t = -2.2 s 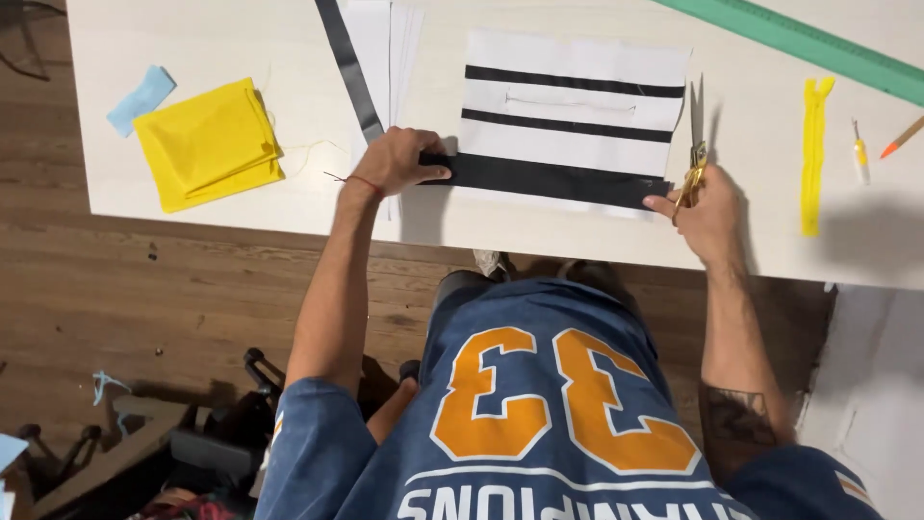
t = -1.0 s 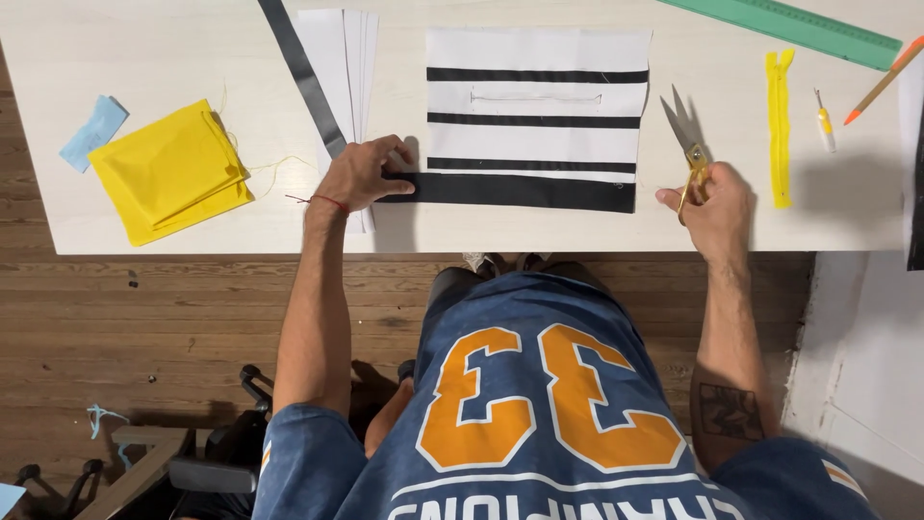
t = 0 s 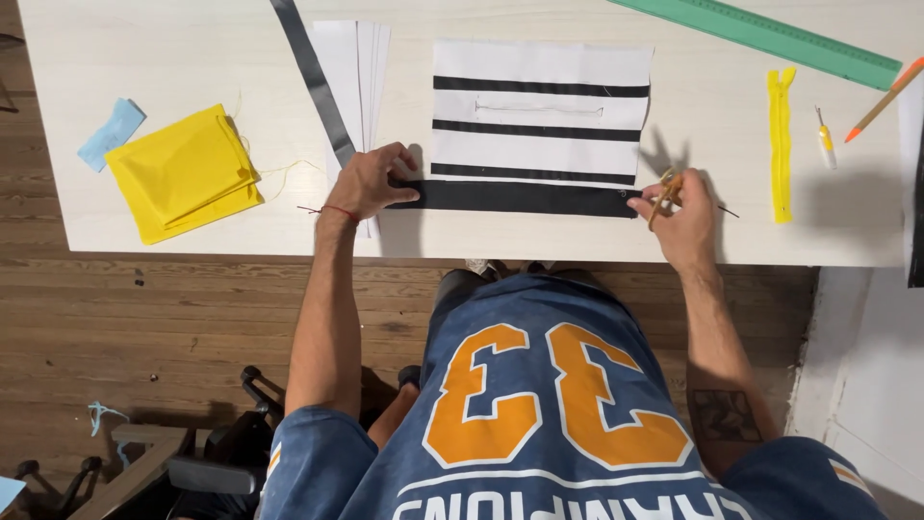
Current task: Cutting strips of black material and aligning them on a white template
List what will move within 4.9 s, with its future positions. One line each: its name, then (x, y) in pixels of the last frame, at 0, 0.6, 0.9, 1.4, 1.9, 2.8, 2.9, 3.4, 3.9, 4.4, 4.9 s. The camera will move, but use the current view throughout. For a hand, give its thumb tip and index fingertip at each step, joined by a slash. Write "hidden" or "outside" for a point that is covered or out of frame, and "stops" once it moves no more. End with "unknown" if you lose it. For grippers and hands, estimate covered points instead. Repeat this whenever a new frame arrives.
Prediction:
gold-handled scissors: (667, 191) (666, 161) (665, 165) (665, 170) (676, 169) (437, 266) (436, 267) (424, 267) (431, 269) (433, 261) (434, 256)
right hand: (632, 199)/(665, 187) (628, 203)/(658, 189) (626, 202)/(657, 191) (629, 201)/(659, 190) (629, 189)/(670, 189) (430, 283)/(422, 311) (428, 283)/(421, 312) (412, 282)/(425, 334) (420, 286)/(419, 327) (420, 279)/(418, 307) (417, 276)/(417, 298)

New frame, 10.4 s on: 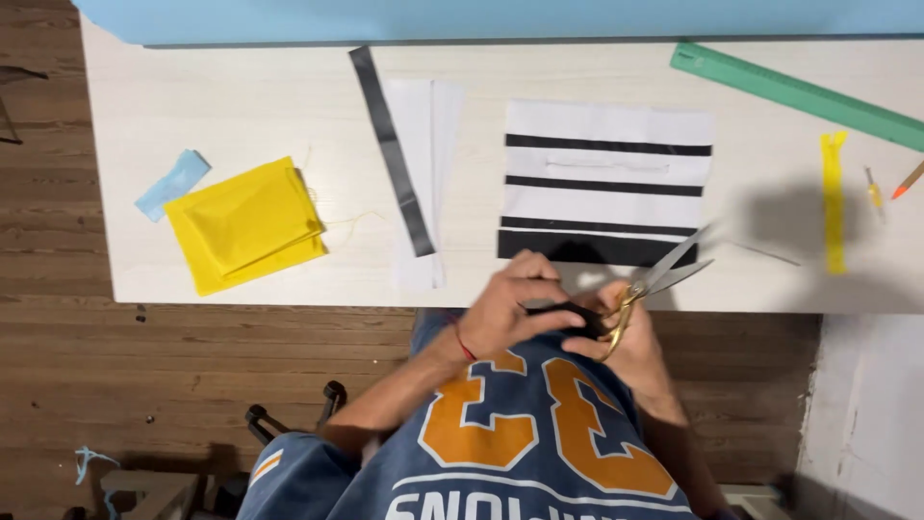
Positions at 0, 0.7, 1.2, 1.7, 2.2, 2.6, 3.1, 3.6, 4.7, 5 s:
gold-handled scissors: (635, 292) outside outside (903, 207) (780, 202) (774, 209) (812, 179) stops
wide black strip: (595, 248) (588, 255) (596, 260) (629, 248) (638, 257) (708, 208) stops
short black offcut: (572, 318) outside outside hidden hidden hidden hidden hidden hidden hidden
left hand: (578, 319)/(570, 306) (508, 267)/(479, 232) (504, 276)/(483, 254) (494, 256)/(484, 252) (506, 260)/(492, 248) (498, 255)/(487, 249) (703, 377)/(696, 365) outside (920, 490)/outside outside
right hand: (575, 340)/(616, 302) outside outside outside (765, 227)/(775, 232) (758, 249)/(783, 228) (870, 466)/(888, 457) outside outside outside

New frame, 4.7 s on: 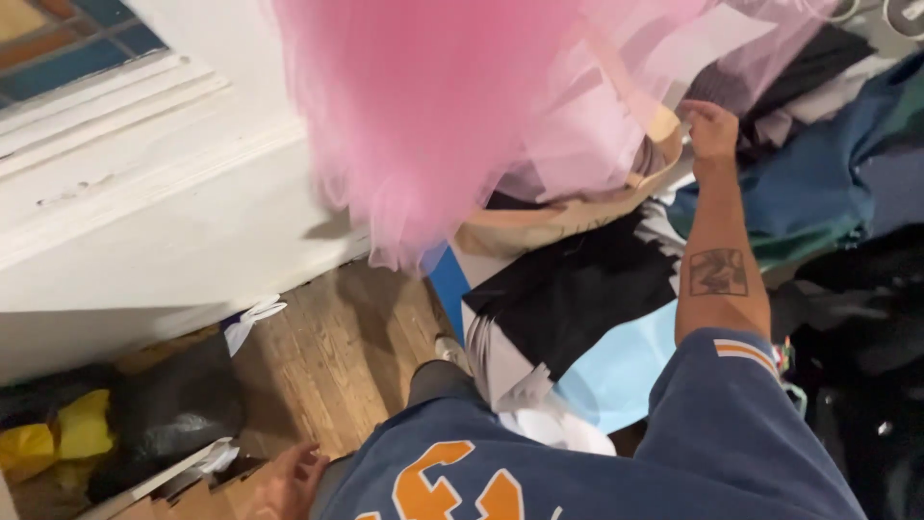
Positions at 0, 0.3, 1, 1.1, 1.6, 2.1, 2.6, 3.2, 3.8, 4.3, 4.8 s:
plain white rectangular sheet: (710, 52) (713, 41) (641, 273) (553, 365) outside outside outside outside outside outside outside
left hand: (328, 461)/(319, 443) (317, 435)/(309, 420) (365, 450)/(359, 431) (379, 479)/(372, 451) outside outside outside outside outside outside outside
right hand: (692, 114)/(678, 104) (699, 80)/(693, 68) (688, 270)/(683, 217) (576, 333)/(560, 309) outside outside outside outside outside outside outside

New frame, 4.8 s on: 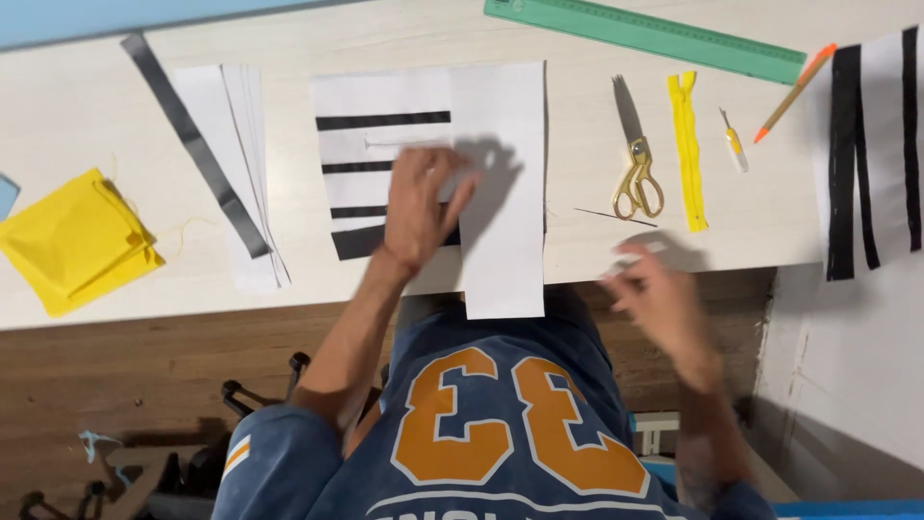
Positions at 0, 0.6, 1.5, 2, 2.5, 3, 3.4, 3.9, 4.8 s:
gold-handled scissors: (637, 156) (637, 156) (637, 156) (637, 156) (637, 156) (637, 156) (637, 156) (637, 156) (652, 135)
wide black strip: (364, 241) (364, 241) (364, 241) (407, 236) (380, 257) (298, 166) (310, 160) hidden hidden
left hand: (475, 178)/(469, 167) (577, 306)/(559, 308) (525, 246)/(502, 247) (375, 230)/(344, 254) (318, 266)/(303, 282) (283, 238)/(271, 266) (563, 255)/(532, 248) (547, 249)/(530, 238) (555, 239)/(518, 231)
right hand: (605, 275)/(617, 251) (745, 151)/(752, 131) (643, 213)/(638, 204) (568, 191)/(549, 169) (530, 168)/(518, 135) (524, 168)/(520, 129) (527, 178)/(524, 129) (534, 166)/(489, 94) (669, 183)/(666, 150)

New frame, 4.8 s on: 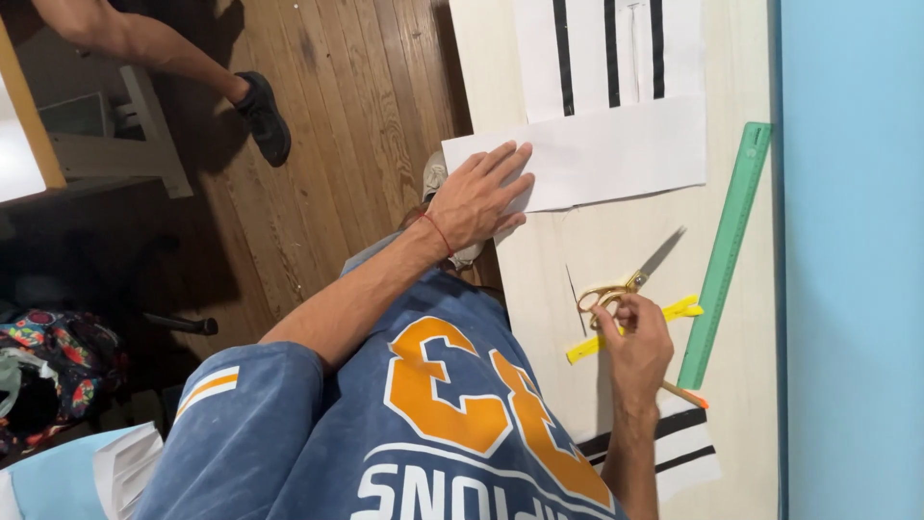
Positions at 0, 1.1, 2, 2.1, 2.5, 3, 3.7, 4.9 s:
gold-handled scissors: (630, 285) (615, 311) (545, 272) (544, 271) (543, 268) (537, 263) (523, 255) (520, 203)
plain white rectangular sheet: (577, 160) (577, 160) (577, 160) (577, 160) (577, 166) (568, 176) (558, 183) (569, 170)
left hand: (525, 216)/(534, 175) (532, 206)/(519, 176) (538, 220)/(523, 179) (537, 219)/(522, 178) (537, 223)/(526, 211) (529, 228)/(520, 230) (517, 242)/(522, 239) (521, 249)/(536, 221)
right hand: (590, 308)/(619, 299) (618, 335)/(599, 301) (542, 293)/(545, 312) (540, 292)/(546, 310) (539, 296)/(545, 312) (537, 290)/(539, 312) (526, 289)/(530, 309) (528, 229)/(528, 258)

